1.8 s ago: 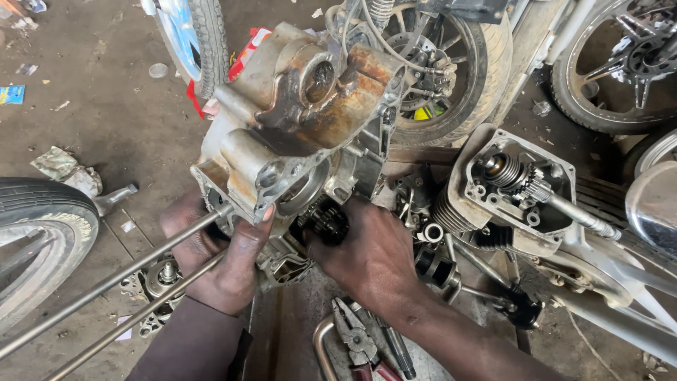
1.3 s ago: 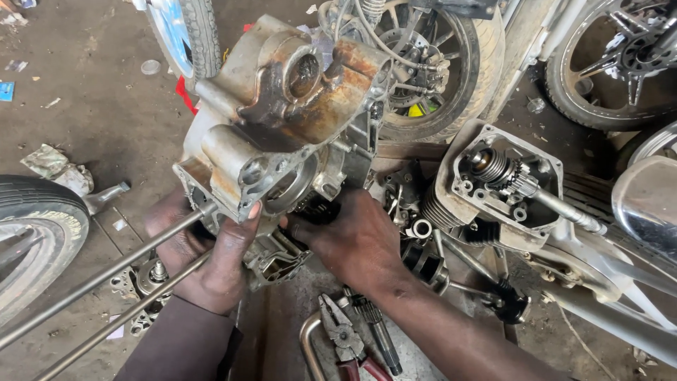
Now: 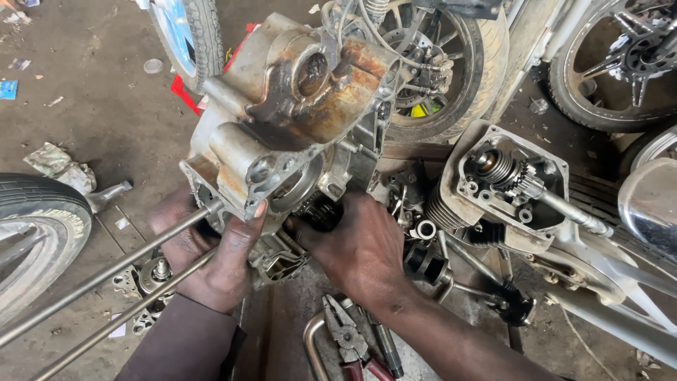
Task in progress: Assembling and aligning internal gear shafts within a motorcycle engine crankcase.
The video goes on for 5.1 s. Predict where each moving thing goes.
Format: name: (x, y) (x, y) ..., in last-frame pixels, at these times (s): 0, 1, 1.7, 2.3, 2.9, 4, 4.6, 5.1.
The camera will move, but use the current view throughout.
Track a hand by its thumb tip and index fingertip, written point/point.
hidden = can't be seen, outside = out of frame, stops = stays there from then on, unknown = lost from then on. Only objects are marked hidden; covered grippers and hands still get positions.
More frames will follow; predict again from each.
aluminium crankcase half with long studs: (293, 144) (290, 146) (296, 143) (288, 144) (288, 140) (289, 144) (283, 147) (258, 168)
gear shaft with large gears: (319, 212) (326, 207) (323, 212) (321, 213) (326, 211) (326, 213) (333, 221) (376, 217)
left hand: (253, 213)/(223, 185) (263, 203)/(200, 181) (271, 198)/(257, 210) (265, 201)/(235, 192) (267, 187)/(237, 224) (261, 188)/(217, 163) (249, 174)/(190, 133) (226, 161)/(196, 183)
right hand: (289, 220)/(331, 236) (293, 223)/(324, 204) (303, 227)/(324, 205) (306, 227)/(316, 216) (310, 227)/(316, 225) (320, 219)/(351, 180) (324, 234)/(316, 212) (362, 223)/(345, 198)

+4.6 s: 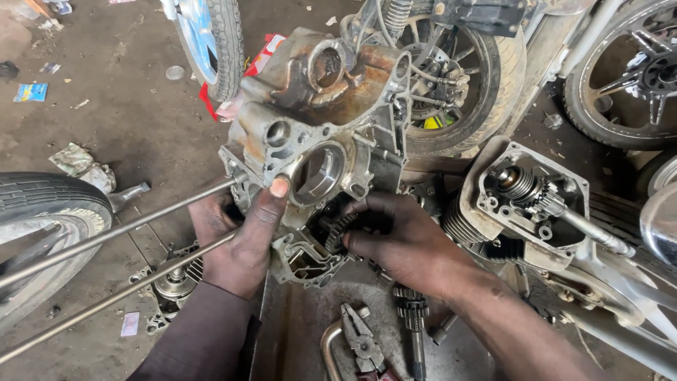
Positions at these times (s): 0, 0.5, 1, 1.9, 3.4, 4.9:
aluminium crankcase half with long studs: (315, 159) (287, 178) (291, 202) (293, 217) (290, 211) (290, 211)
gear shaft with large gears: (354, 231) (399, 229) (406, 209) (391, 218) (355, 204) (360, 214)
small metal bushing ring: hidden hidden hidden hidden (356, 189) (361, 207)
left hand: (281, 183)/(226, 142) (259, 170)/(224, 189) (272, 214)/(239, 206) (321, 261)/(325, 245) (396, 235)/(380, 167) (360, 244)/(382, 192)
right hand: (346, 243)/(338, 221) (385, 234)/(369, 208) (379, 218)/(366, 194) (386, 195)/(376, 174) (369, 218)/(369, 165) (354, 241)/(361, 183)

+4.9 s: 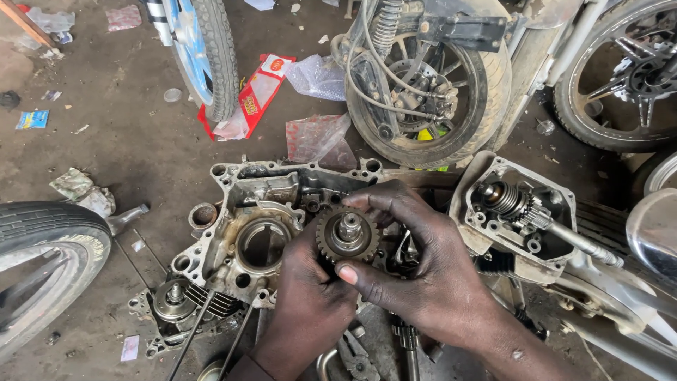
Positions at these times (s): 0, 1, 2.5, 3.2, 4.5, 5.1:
small metal bushing ring: (349, 230) (434, 184) hidden (398, 204) (359, 222) (368, 207)
left hand: (350, 266)/(369, 213) (379, 256)/(383, 213) (358, 260)/(369, 231) (376, 239)/(363, 218) (370, 250)/(368, 209) (374, 246)/(352, 180)
right hand: (341, 265)/(347, 207) (444, 200)/(446, 175) (338, 273)/(342, 209) (393, 222)/(386, 196) (363, 240)/(370, 194) (377, 215)/(367, 206)

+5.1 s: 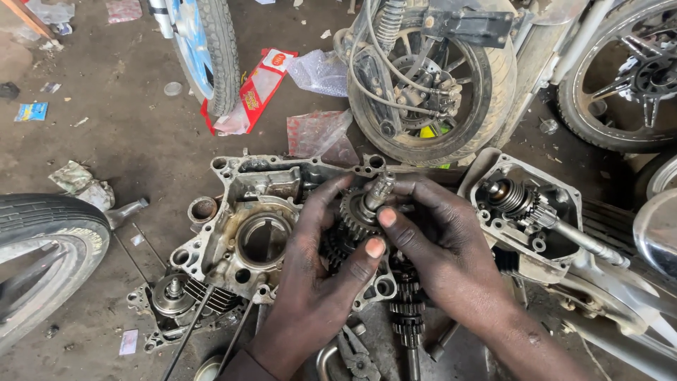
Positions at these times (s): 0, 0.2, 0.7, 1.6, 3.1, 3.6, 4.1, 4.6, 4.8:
gear shaft with large gears: (358, 222) (359, 222) (363, 220) (363, 217) (356, 219) (355, 220) (360, 218) (358, 209) (358, 209)
left hand: (378, 243)/(356, 175) (383, 240)/(365, 183) (379, 238)/(358, 182) (371, 234)/(355, 199) (358, 230)/(360, 184) (346, 215)/(341, 177) (325, 208)/(335, 191) (250, 294)/(256, 315) (250, 275)/(246, 285)
right hand: (380, 211)/(370, 202) (377, 217)/(368, 195) (382, 217)/(363, 180) (372, 228)/(366, 163) (380, 210)/(380, 209) (346, 278)/(348, 176) (340, 255)/(359, 179) (337, 245)/(358, 171) (338, 239)/(358, 168)

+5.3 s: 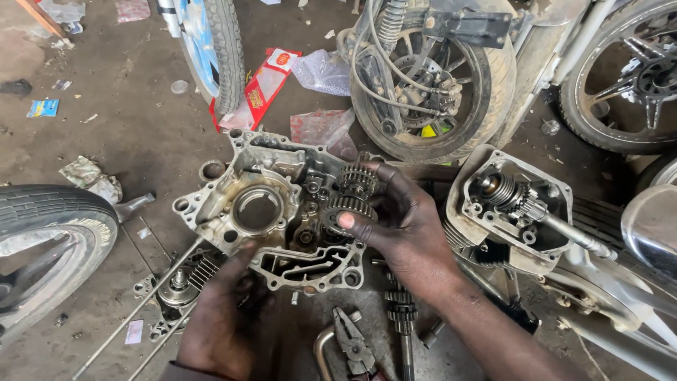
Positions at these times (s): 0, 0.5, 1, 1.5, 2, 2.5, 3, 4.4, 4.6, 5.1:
aluminium crankcase half with long studs: (280, 212) (277, 204) (287, 173) (276, 178) (285, 176) (286, 177) (293, 173) (297, 172) (302, 171) (303, 172)
gear shaft with large gears: (352, 201) (348, 202) (359, 226) (346, 254) (348, 251) (341, 253) (341, 253) (333, 250) stops
left hand: (235, 246)/(212, 240) (256, 203)/(215, 190) (271, 174)/(239, 148) (271, 188)/(239, 151) (283, 193)/(241, 151) (284, 195)/(245, 148) (289, 196)/(251, 159) (288, 203)/(251, 154) stops
right hand: (342, 218)/(357, 158) (346, 213)/(351, 162) (384, 234)/(354, 187) (376, 256)/(336, 221) (379, 253)/(329, 222) (373, 261)/(328, 219) (369, 267)/(337, 222) (350, 272)/(325, 221) (351, 277)/(324, 223) (344, 278)/(351, 240)

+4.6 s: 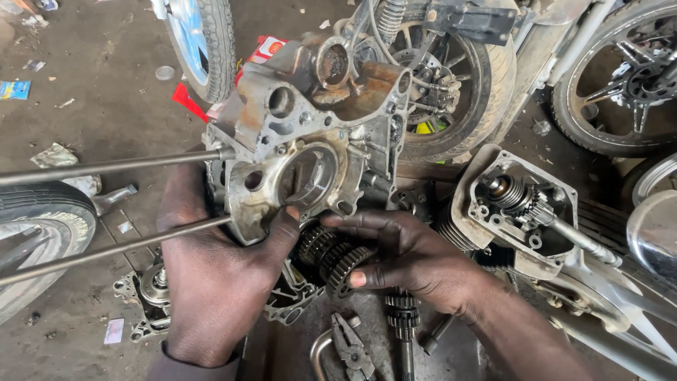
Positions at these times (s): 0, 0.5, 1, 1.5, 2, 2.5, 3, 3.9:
aluminium crankcase half with long studs: (312, 173) (310, 173) (299, 168) (324, 153) (327, 158) (335, 162) (290, 148) (285, 154)
gear shaft with large gears: (333, 257) (329, 252) (329, 247) (345, 241) (346, 242) (357, 244) (321, 235) (316, 234)
splined gear shaft with small gears: (402, 312) (402, 312) (402, 312) (402, 312) (397, 311) (431, 272) (410, 248) (440, 243)
left hand: (293, 205)/(249, 142) (289, 206)/(249, 145) (283, 185)/(246, 146) (308, 162)/(268, 119) (311, 157)/(275, 116) (319, 175)/(285, 128) (281, 168)/(228, 120) (266, 173)/(221, 140)
right hand: (353, 284)/(323, 225) (343, 283)/(350, 242) (349, 256)/(359, 228) (385, 293)/(407, 254) (391, 332)/(390, 262) (413, 286)/(416, 217) (409, 262)/(406, 185) (435, 197)/(422, 195)

